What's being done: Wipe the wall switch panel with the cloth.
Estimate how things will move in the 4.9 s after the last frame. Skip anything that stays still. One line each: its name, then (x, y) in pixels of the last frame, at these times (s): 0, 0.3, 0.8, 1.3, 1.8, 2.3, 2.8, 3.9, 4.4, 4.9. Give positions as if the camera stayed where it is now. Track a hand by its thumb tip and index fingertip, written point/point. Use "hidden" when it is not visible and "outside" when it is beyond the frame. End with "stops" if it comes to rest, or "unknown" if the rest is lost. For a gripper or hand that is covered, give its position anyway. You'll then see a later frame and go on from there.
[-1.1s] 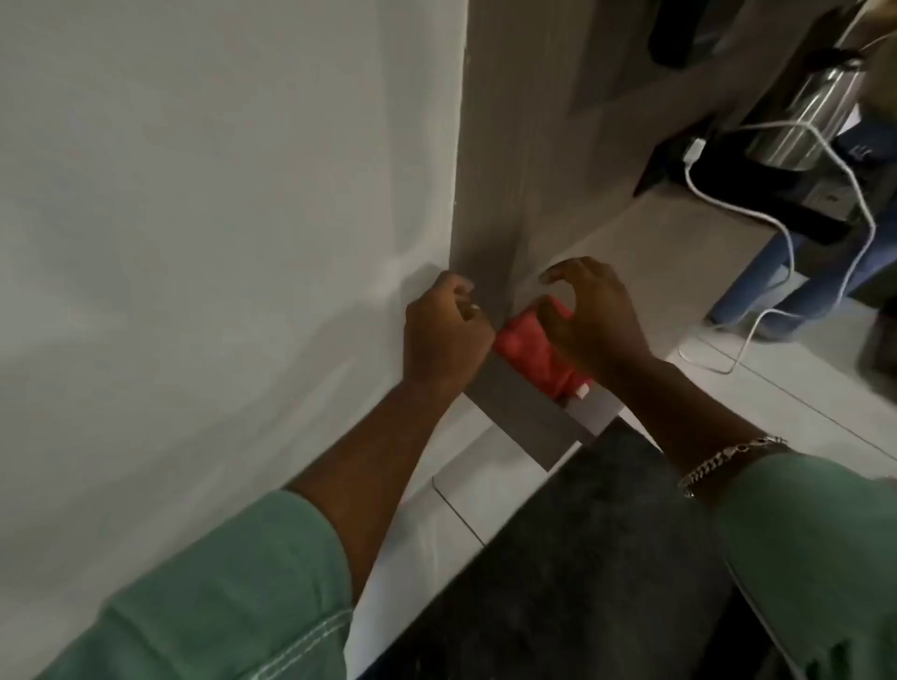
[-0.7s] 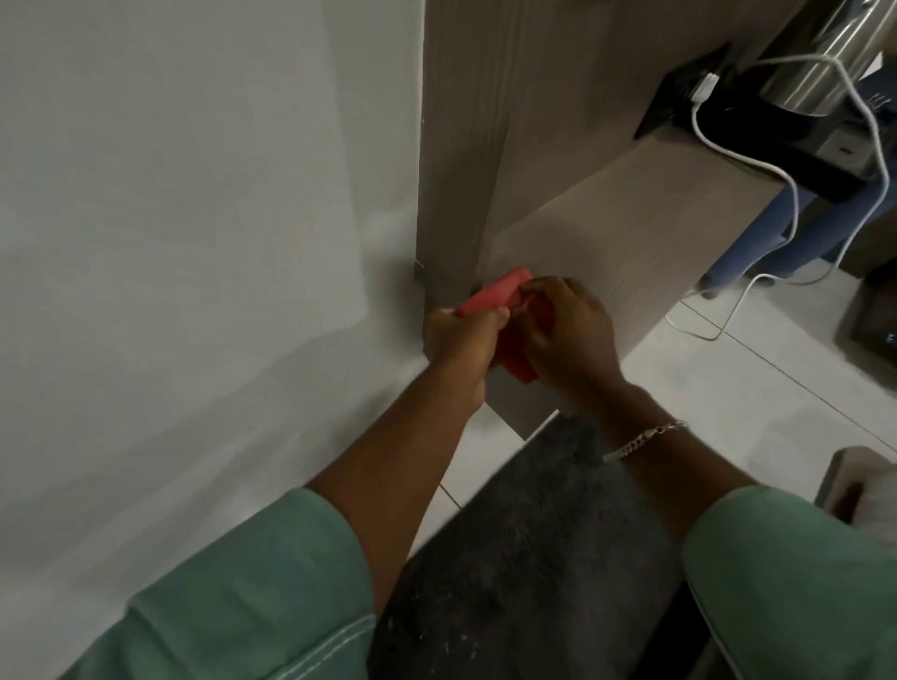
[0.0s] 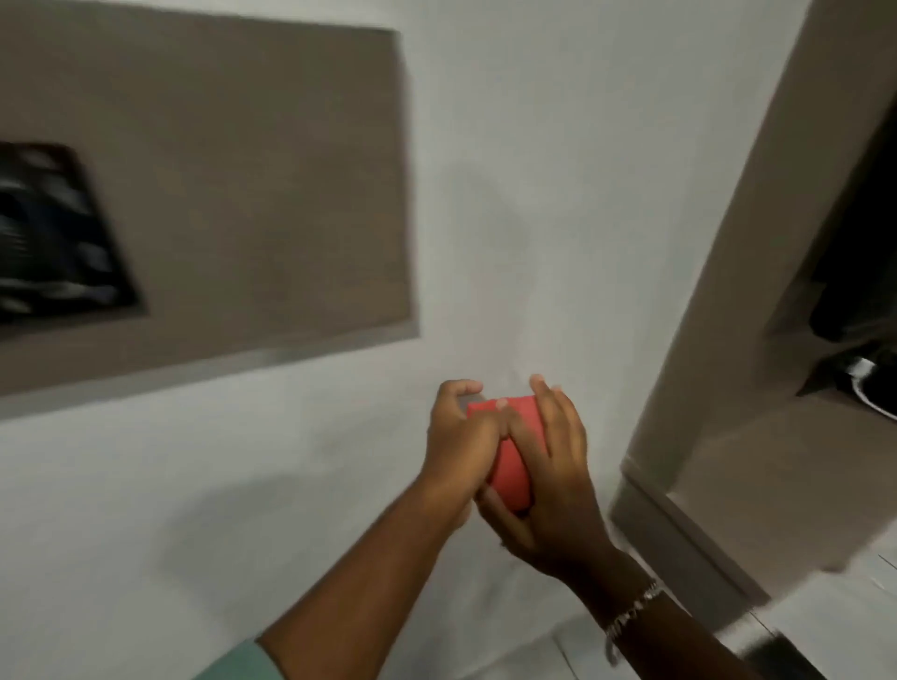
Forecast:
red folded cloth: (509, 449) (130, 374) outside outside outside outside outside outside outside outside
left hand: (482, 413)/(470, 376) (168, 370)/(154, 277) outside outside outside outside outside outside outside outside
right hand: (458, 477)/(481, 403) (139, 402)/(200, 307) outside outside/(0, 121) outside outside outside (26, 258)/(147, 202) (34, 255)/(145, 197) (47, 265)/(55, 179)

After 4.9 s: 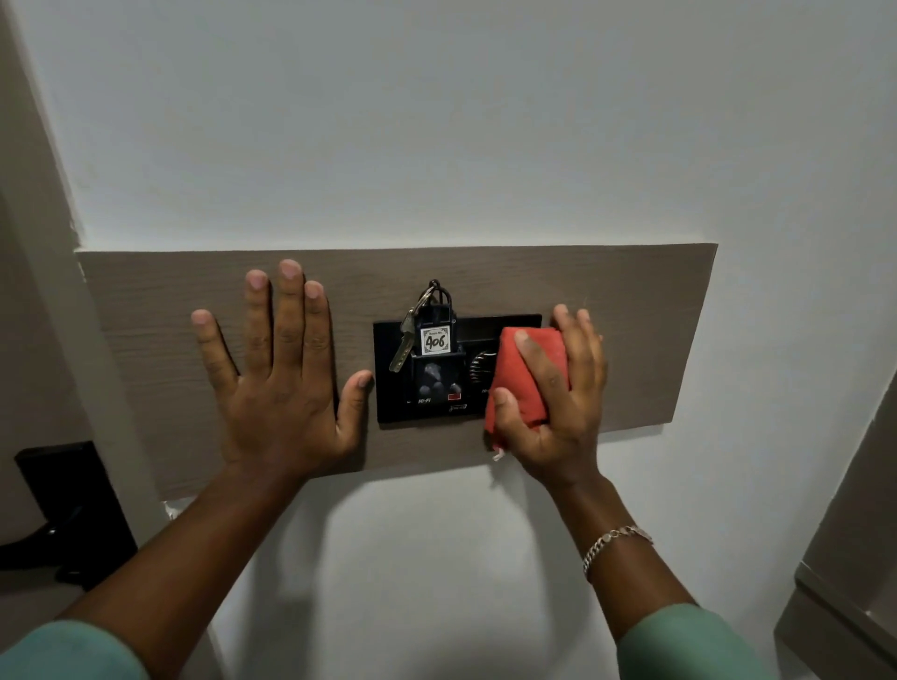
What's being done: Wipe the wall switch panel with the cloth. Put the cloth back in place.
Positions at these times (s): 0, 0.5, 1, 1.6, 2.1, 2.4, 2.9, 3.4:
red folded cloth: (528, 384) (435, 394) (455, 374) (467, 396) (486, 378) (513, 394) (745, 437) outside
left hand: (360, 361)/(304, 279) (359, 361)/(302, 281) (360, 360)/(302, 280) (365, 366)/(303, 281) (467, 391)/(442, 301) (490, 407)/(465, 354) (733, 438)/(744, 401) (873, 588)/(876, 593)
right hand: (503, 381)/(522, 332) (406, 399)/(430, 342) (433, 365)/(473, 309) (429, 408)/(471, 335) (460, 394)/(498, 308) (491, 409)/(555, 308) (748, 464)/(736, 426) outside

